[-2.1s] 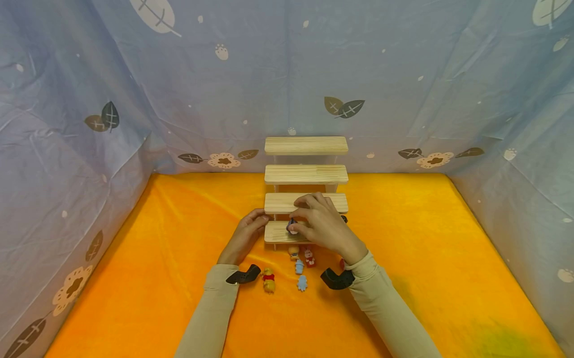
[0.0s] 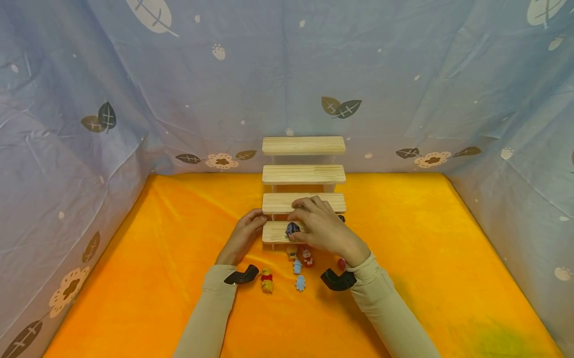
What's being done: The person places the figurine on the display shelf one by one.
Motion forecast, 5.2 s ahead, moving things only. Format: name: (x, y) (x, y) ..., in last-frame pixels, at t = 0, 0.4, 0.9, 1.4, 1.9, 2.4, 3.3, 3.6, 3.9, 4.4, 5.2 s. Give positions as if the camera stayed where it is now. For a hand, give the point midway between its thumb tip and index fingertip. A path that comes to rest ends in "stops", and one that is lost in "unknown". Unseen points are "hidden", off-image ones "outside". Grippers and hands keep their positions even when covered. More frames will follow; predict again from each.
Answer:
right hand: (291, 230) (288, 226) (278, 233) (272, 268) (281, 277) (283, 267) (288, 261) (289, 262) (285, 258) (285, 263) (280, 280)

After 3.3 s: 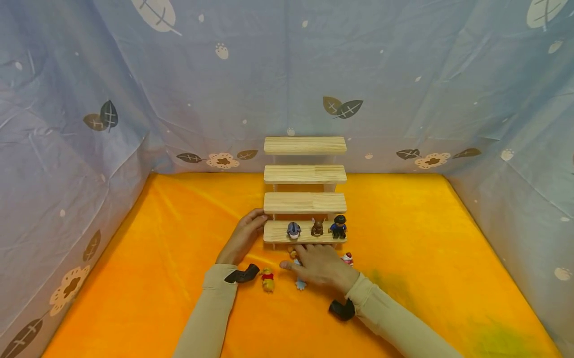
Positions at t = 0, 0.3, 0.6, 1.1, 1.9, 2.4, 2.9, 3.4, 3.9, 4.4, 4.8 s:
small round pink figurine: hidden hidden hidden hidden hidden hidden hidden hidden (283, 265) (282, 256) (279, 241)
right hand: (289, 261) (289, 262) (286, 258) (286, 262) (280, 279) (283, 280) (291, 276) (291, 275) (281, 268) (278, 259) (278, 246)

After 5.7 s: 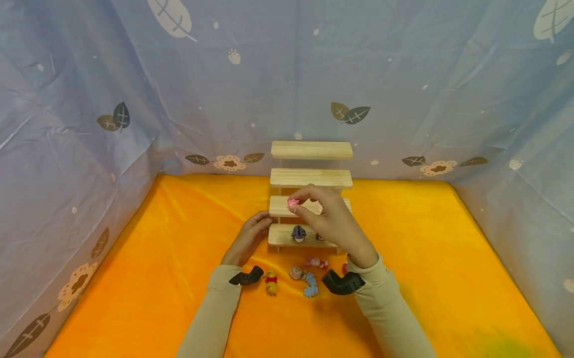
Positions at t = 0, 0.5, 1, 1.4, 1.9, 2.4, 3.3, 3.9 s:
small round pink figurine: (293, 204) (301, 198) (301, 197) (297, 200) (294, 203) (290, 205) (285, 217) (282, 229)
right hand: (292, 208) (299, 200) (299, 198) (295, 202) (292, 205) (287, 207) (283, 219) (280, 231)

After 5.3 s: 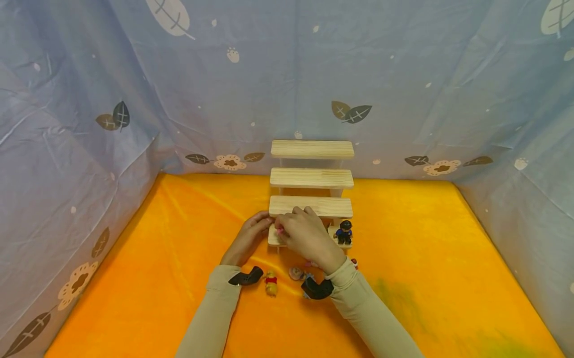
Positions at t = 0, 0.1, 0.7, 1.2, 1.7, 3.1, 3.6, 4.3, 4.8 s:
right hand: (278, 233) (278, 234) (278, 234) (278, 233) (280, 229) (271, 270) (283, 267) (288, 271) (289, 272)

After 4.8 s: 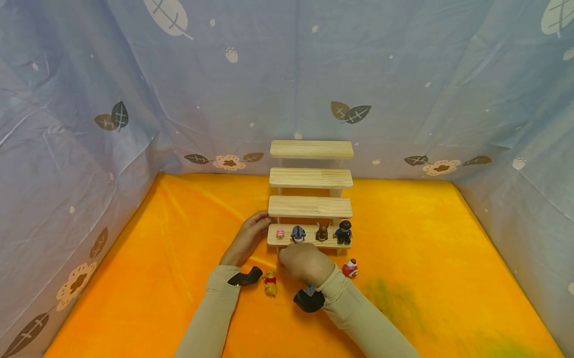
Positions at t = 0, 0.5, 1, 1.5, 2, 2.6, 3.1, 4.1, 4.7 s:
small beige figurine: hidden hidden hidden hidden (273, 251) (274, 245) (269, 241) (275, 226) (279, 225)
right hand: (288, 272) (287, 275) (277, 278) (273, 269) (272, 259) (269, 251) (266, 249) (268, 226) (276, 226)

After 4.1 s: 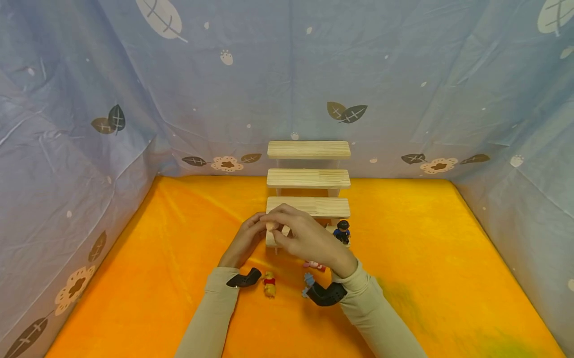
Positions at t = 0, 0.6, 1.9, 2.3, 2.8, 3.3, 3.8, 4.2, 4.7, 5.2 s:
small beige figurine: (272, 227) (276, 226) (313, 195) (322, 192) (330, 192) (338, 196) (339, 199) stops
right hand: (266, 227) (274, 227) (311, 194) (322, 189) (328, 190) (336, 195) stops

